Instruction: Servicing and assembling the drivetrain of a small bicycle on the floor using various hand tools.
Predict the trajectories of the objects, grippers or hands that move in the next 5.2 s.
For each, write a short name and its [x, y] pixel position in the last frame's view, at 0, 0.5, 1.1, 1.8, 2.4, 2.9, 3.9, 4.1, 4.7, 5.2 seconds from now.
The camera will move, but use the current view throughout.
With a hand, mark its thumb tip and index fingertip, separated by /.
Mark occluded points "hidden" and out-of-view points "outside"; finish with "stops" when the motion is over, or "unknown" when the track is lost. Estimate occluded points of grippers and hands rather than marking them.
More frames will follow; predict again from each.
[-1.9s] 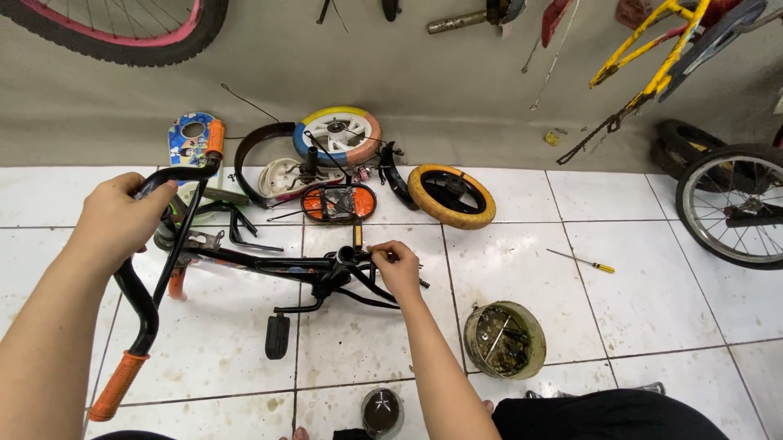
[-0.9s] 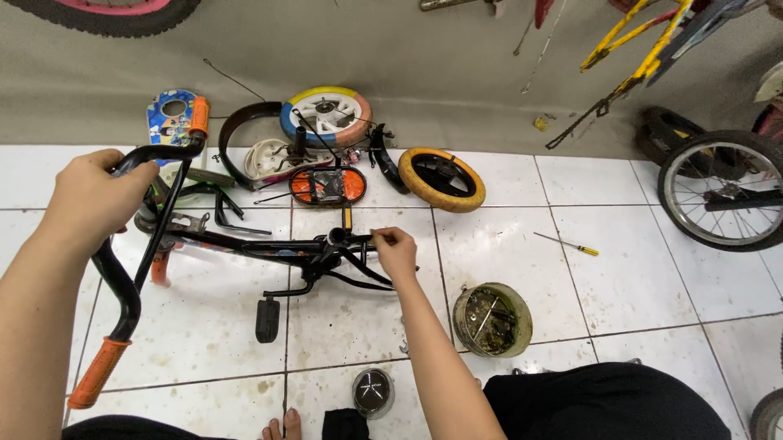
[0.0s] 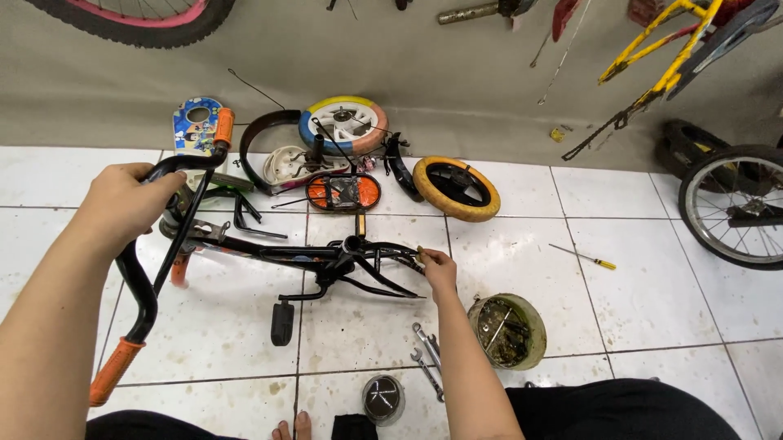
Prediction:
small dirty yellow sponge: [421, 255] [367, 244] [422, 259] [370, 250] [419, 249] [421, 253] [416, 242] [365, 235] [387, 252] [408, 249]
right hand: [423, 257]/[421, 254] [372, 248]/[367, 245] [423, 258]/[422, 255] [375, 252]/[372, 249] [424, 254]/[422, 248] [423, 256]/[423, 254] [418, 248]/[418, 244] [373, 245]/[367, 235] [389, 256]/[386, 248] [405, 252]/[402, 248]

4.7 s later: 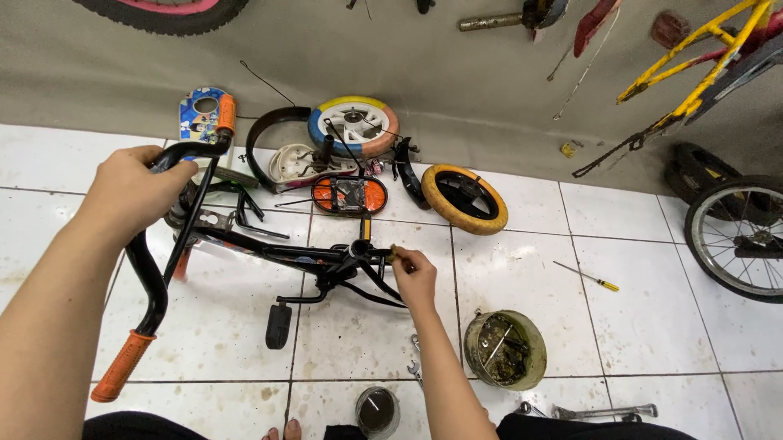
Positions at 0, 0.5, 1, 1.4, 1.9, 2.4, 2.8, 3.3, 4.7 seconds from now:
small dirty yellow sponge: [394, 255] [415, 254] [379, 253] [395, 255] [385, 255] [364, 299] [355, 280] [360, 285] [410, 290]
left hand: [186, 170]/[174, 178] [182, 167]/[177, 180] [182, 168]/[176, 171] [185, 170]/[177, 167] [185, 165]/[181, 166] [165, 178]/[167, 187] [176, 177]/[174, 188] [171, 169]/[173, 173] [171, 172]/[170, 175]
right hand: [395, 260]/[393, 252] [412, 256]/[409, 252] [380, 257]/[378, 251] [399, 261]/[398, 255] [387, 264]/[388, 260] [365, 300]/[362, 296] [355, 282]/[354, 278] [360, 287]/[358, 286] [409, 304]/[409, 289]

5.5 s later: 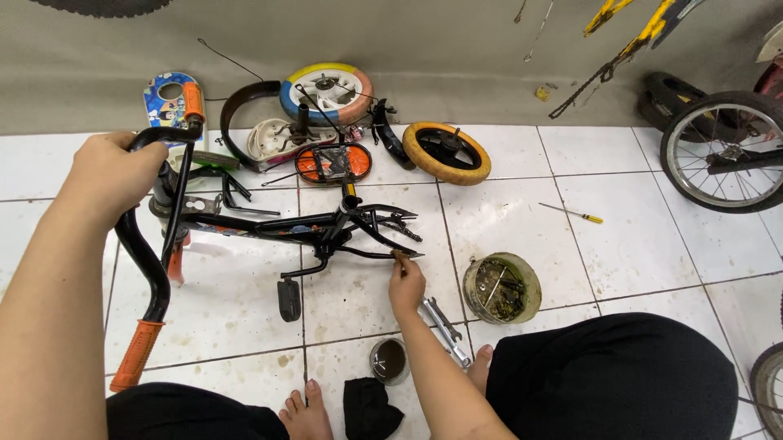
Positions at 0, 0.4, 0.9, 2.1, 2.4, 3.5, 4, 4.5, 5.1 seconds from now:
small dirty yellow sponge: [400, 257] [364, 252] [372, 256] [343, 202] [378, 205] [373, 215] [368, 215] [370, 207] [368, 214]
left hand: [156, 156]/[156, 168] [156, 156]/[155, 170] [160, 150]/[157, 165] [172, 155]/[171, 162] [175, 159]/[175, 166] [167, 160]/[172, 179] stops
right hand: [397, 264]/[394, 255] [361, 262]/[361, 249] [369, 259]/[369, 254] [344, 200]/[342, 200] [388, 199]/[388, 199] [377, 212]/[371, 217] [371, 226]/[366, 222] [384, 209]/[376, 204] [369, 221]/[363, 216]

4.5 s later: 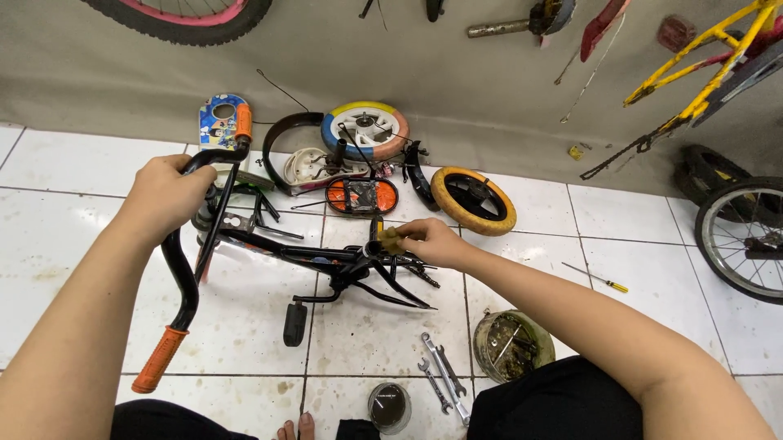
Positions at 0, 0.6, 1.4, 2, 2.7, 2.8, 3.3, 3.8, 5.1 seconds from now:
small black bicycle frame with orange grips: [269, 247] [269, 248] [270, 251] [267, 243] [281, 242] [283, 244] [287, 240] [285, 245] [278, 246]
small dirty yellow sponge: [390, 240] [387, 247] [383, 255] [402, 254] [403, 249] [392, 251] [391, 244] [387, 241] [385, 249]
left hand: [205, 176]/[207, 192] [204, 175]/[205, 188] [201, 178]/[202, 194] [202, 175]/[205, 189] [207, 175]/[203, 179] [209, 176]/[205, 181] [199, 169]/[193, 171] [199, 173]/[193, 175] [206, 178]/[199, 185]
right hand: [403, 244]/[396, 238] [388, 254]/[382, 249] [388, 262]/[390, 266] [409, 260]/[403, 260] [410, 254]/[402, 251] [402, 256]/[391, 250] [400, 251]/[391, 244] [406, 251]/[390, 242] [397, 253]/[386, 249]

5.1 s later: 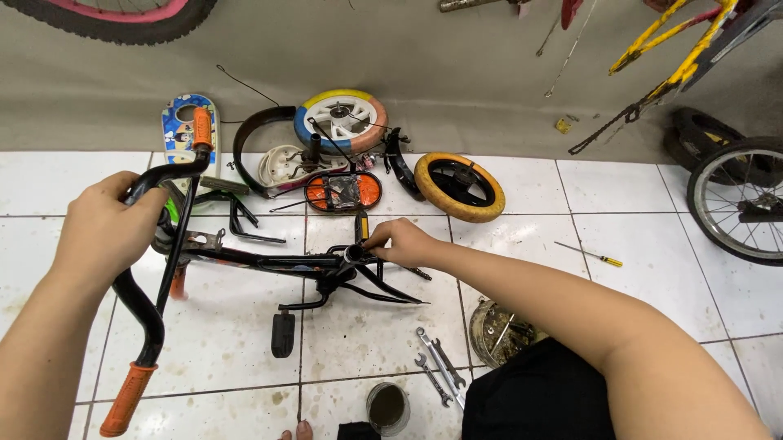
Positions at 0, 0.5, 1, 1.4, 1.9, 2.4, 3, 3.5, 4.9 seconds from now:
small black bicycle frame with orange grips: [248, 259] [247, 259] [247, 260] [248, 260] [247, 260] [249, 259] [255, 259] [249, 260] [224, 272]
small dirty yellow sponge: [367, 249] [368, 250] [378, 251] [391, 251] [386, 253] [374, 251] [376, 252] [376, 256] [359, 246]
left hand: [157, 194]/[152, 202] [157, 195]/[152, 202] [155, 194]/[151, 199] [155, 192]/[152, 200] [157, 196]/[152, 202] [154, 194]/[146, 199] [152, 194]/[145, 198] [149, 193]/[140, 197] [160, 184]/[115, 167]
right hand: [380, 253]/[369, 249] [383, 255]/[370, 252] [388, 257]/[376, 252] [397, 260]/[384, 252] [393, 261]/[380, 253] [384, 256]/[372, 252] [383, 258]/[371, 254] [390, 267]/[376, 267] [370, 257]/[357, 245]

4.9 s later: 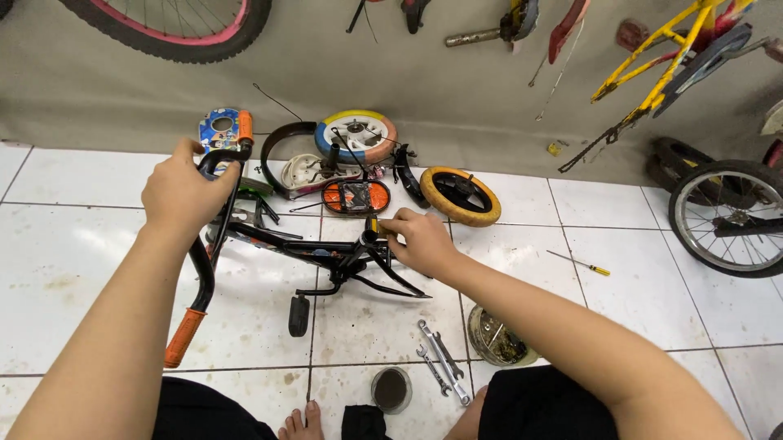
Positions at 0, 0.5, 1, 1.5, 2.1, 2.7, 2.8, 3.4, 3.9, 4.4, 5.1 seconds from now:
left hand: [235, 166]/[200, 152] [235, 170]/[210, 163] [233, 168]/[209, 162] [232, 166]/[207, 162] [229, 172]/[209, 164] [229, 171]/[209, 165] [228, 171]/[210, 166] [229, 172]/[210, 164] [229, 173]/[210, 164] [226, 169]/[212, 166] [220, 160]/[210, 164]
right hand: [393, 238]/[382, 228] [375, 244]/[363, 238] [392, 238]/[384, 231] [396, 237]/[392, 229] [391, 238]/[382, 230] [389, 238]/[377, 227] [390, 239]/[380, 230] [393, 238]/[381, 230] [396, 236]/[384, 230] [397, 239]/[385, 233] [388, 245]/[379, 237]

